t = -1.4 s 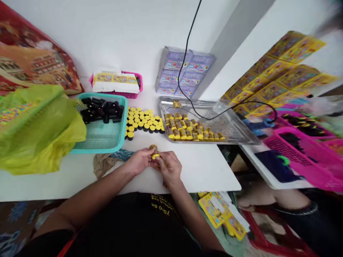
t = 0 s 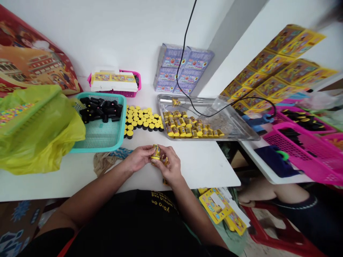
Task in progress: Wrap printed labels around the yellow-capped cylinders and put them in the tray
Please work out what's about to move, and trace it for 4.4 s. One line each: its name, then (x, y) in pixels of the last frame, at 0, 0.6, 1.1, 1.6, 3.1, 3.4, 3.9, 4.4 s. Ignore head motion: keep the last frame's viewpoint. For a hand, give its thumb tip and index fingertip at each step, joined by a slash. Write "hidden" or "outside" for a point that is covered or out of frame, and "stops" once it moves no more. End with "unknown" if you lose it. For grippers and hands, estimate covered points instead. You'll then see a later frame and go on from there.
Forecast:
left hand: (156, 150)/(158, 150) (155, 147)/(155, 151) (153, 147)/(148, 149) (152, 143)/(153, 149) (154, 145)/(158, 151) (154, 147)/(155, 152) stops
right hand: (153, 159)/(158, 146) (155, 157)/(154, 149) (152, 158)/(156, 150) (154, 158)/(153, 149) (156, 157)/(155, 148) (157, 157)/(153, 152) (157, 158)/(157, 155) (157, 157)/(156, 150)

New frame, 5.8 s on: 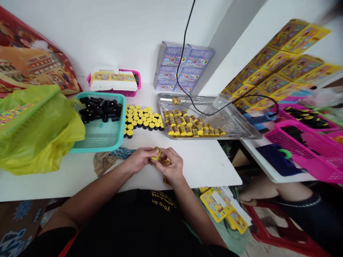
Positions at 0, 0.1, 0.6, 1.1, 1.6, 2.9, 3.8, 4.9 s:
left hand: (159, 151)/(160, 155) (157, 149)/(158, 152) (156, 148)/(154, 152) (153, 148)/(153, 146) (163, 153)/(160, 153) (154, 144)/(155, 151) (156, 148)/(154, 148) (156, 148)/(159, 151)
right hand: (153, 159)/(157, 150) (154, 158)/(159, 146) (156, 157)/(153, 152) (144, 156)/(152, 146) (162, 158)/(162, 150) (152, 161)/(157, 154) (157, 159)/(159, 150) (156, 156)/(158, 148)

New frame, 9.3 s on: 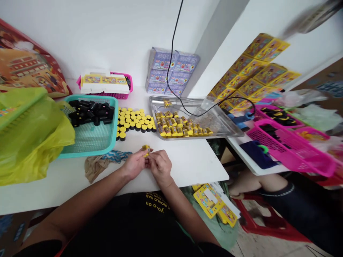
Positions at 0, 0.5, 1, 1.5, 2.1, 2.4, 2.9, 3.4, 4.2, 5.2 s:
yellow-capped cylinder with printed label: (146, 151) (146, 151) (147, 148) (148, 148) (148, 152) (153, 150) (196, 132) hidden hidden hidden
printed yellow label sleeve: hidden hidden hidden hidden hidden hidden (152, 161) (152, 161) (152, 161) (151, 153)
crumpled beige and blue cloth: (101, 163) (101, 163) (101, 163) (101, 163) (101, 163) (101, 163) (101, 163) (105, 165) (110, 166) (104, 163)
left hand: (148, 148)/(154, 150) (147, 146)/(154, 151) (148, 148)/(151, 149) (146, 149)/(153, 152) (148, 148)/(147, 151) (149, 148)/(149, 146) (148, 156)/(141, 161) unknown
right hand: (151, 157)/(148, 154) (149, 158)/(150, 153) (149, 157)/(151, 150) (147, 154)/(151, 146) (147, 156)/(147, 148) (152, 154)/(154, 143) (190, 132)/(195, 126) (165, 139)/(166, 135) (161, 146)/(162, 143) (154, 154)/(157, 155)

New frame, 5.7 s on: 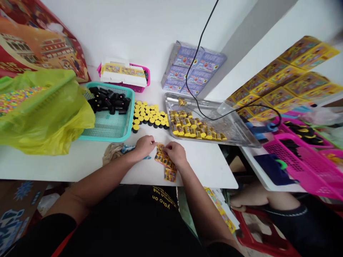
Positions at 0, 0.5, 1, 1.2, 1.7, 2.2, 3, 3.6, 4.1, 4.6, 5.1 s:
yellow-capped black cylinder: hidden (162, 124) (159, 125) (166, 131) (167, 138) (171, 138) (167, 141) (167, 140) (170, 139) (170, 140) (174, 141)
printed yellow label sleeve: (160, 146) (157, 140) (154, 140) (157, 141) (158, 142) (161, 144) (161, 148) (161, 145) (164, 146) (164, 145) (162, 144)
left hand: (158, 143)/(155, 145) (161, 139)/(153, 144) (159, 142)/(151, 143) (161, 143)/(153, 144) (161, 145)/(155, 144) (164, 146)/(156, 146) (165, 149)/(161, 148) (166, 145)/(161, 146) (166, 146)/(167, 147) (167, 150)/(164, 147) (167, 147)/(160, 148)
right hand: (165, 149)/(166, 150) (161, 131)/(162, 131) (158, 126)/(160, 122) (166, 128)/(170, 128) (169, 136)/(171, 134) (174, 137)/(176, 135) (167, 139)/(171, 138) (167, 137)/(170, 138) (172, 137)/(175, 138) (173, 138)/(175, 139) (177, 139)/(178, 140)

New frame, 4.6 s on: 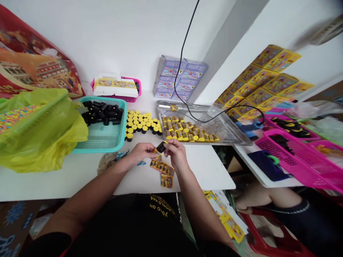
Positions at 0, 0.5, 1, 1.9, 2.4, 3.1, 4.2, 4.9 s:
yellow-capped black cylinder: (162, 146) (165, 147) (160, 158) (167, 151) (162, 152) (160, 154) (157, 156) (159, 158)
printed yellow label sleeve: (156, 151) (155, 150) (153, 150) (159, 155) (157, 155) (155, 157) stops
right hand: (165, 144)/(167, 145) (168, 145)/(170, 145) (161, 157)/(161, 153) (168, 150)/(167, 147) (163, 150)/(163, 148) (160, 155)/(161, 155) (159, 158)/(159, 153) (162, 161)/(161, 155)

